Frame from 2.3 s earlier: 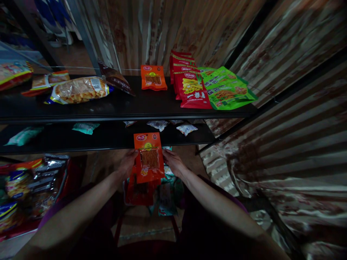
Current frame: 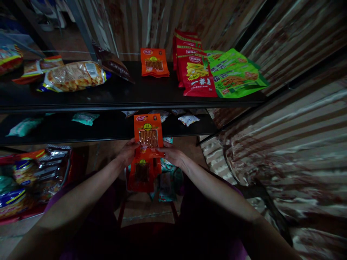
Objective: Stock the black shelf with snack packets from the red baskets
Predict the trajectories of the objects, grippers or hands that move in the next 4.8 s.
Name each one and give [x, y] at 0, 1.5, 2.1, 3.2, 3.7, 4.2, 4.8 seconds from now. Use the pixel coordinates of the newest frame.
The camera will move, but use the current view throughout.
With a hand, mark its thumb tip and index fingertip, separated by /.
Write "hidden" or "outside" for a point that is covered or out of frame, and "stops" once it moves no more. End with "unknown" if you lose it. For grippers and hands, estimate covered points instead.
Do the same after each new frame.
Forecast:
orange snack stick packet: [149, 136] [150, 133] [150, 134] [152, 138] [153, 136] [144, 142] [149, 148]
left hand: [143, 144]/[143, 139] [147, 150]/[144, 133] [147, 151]/[145, 136] [150, 152]/[148, 140] [151, 146]/[146, 134] [140, 139]/[146, 138] [142, 140]/[146, 140]
right hand: [157, 150]/[155, 144] [160, 150]/[159, 142] [160, 151]/[158, 142] [161, 144]/[160, 141] [158, 144]/[155, 145] [154, 149]/[149, 144] [160, 140]/[159, 140]

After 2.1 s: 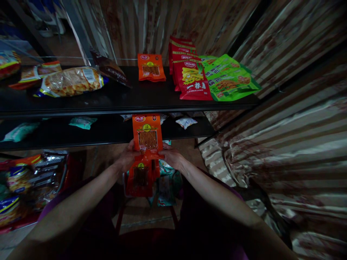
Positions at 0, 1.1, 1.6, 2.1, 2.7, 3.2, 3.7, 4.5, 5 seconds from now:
orange snack stick packet: [147, 137] [150, 142] [150, 139] [142, 145] [147, 151] [149, 149] [150, 149] [151, 148] [153, 145]
left hand: [144, 154]/[143, 139] [147, 156]/[145, 143] [148, 149]/[144, 138] [138, 142]/[143, 142] [139, 143]/[144, 144] [140, 145]/[145, 143] [140, 145]/[143, 143] [142, 147]/[143, 143] [144, 149]/[145, 144]
right hand: [158, 154]/[155, 146] [159, 147]/[158, 144] [156, 147]/[152, 149] [151, 152]/[147, 147] [158, 143]/[156, 143] [160, 142]/[160, 142] [160, 142]/[160, 141] [162, 141]/[161, 140] [162, 138]/[163, 137]

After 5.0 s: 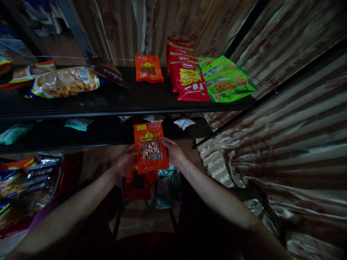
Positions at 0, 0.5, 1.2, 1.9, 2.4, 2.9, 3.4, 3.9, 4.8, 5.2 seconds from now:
orange snack stick packet: [151, 147] [148, 147] [144, 142] [151, 143] [146, 143] [145, 143] [144, 144] [143, 146] [147, 165] [151, 130]
left hand: [142, 151]/[142, 146] [140, 150]/[141, 143] [145, 151]/[144, 145] [137, 151]/[137, 149] [141, 158]/[141, 152] [140, 158]/[139, 151] [138, 160]/[138, 154] [136, 157]/[137, 156] [142, 170]/[142, 169] [141, 139]/[141, 140]
right hand: [160, 140]/[160, 138] [158, 144]/[159, 138] [146, 160]/[146, 144] [156, 150]/[156, 144] [154, 152]/[154, 144] [155, 158]/[151, 144] [154, 161]/[149, 142] [155, 162]/[150, 146] [160, 179]/[154, 170] [169, 148]/[160, 141]

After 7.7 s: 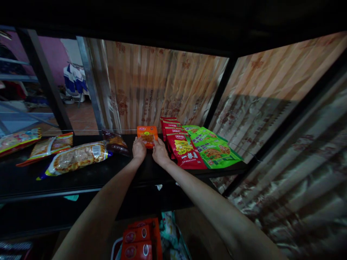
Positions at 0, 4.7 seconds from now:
orange snack stick packet: [137, 257] [149, 249]
left hand: [142, 143]/[145, 140] [134, 232]/[135, 233]
right hand: [154, 149]/[152, 140] [164, 240]/[163, 235]

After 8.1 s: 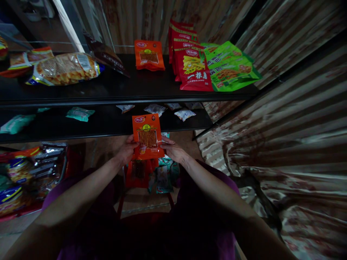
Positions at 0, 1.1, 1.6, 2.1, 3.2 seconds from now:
orange snack stick packet: [147, 137] [145, 145] [144, 136] [140, 143] [150, 152]
left hand: [143, 144]/[142, 135] [134, 135]/[133, 134] [148, 143]/[148, 136] [136, 140]/[138, 139] [136, 138]/[140, 137]
right hand: [160, 148]/[158, 138] [156, 148]/[154, 142] [154, 148]/[148, 145] [157, 142]/[155, 136] [159, 138]/[159, 138]

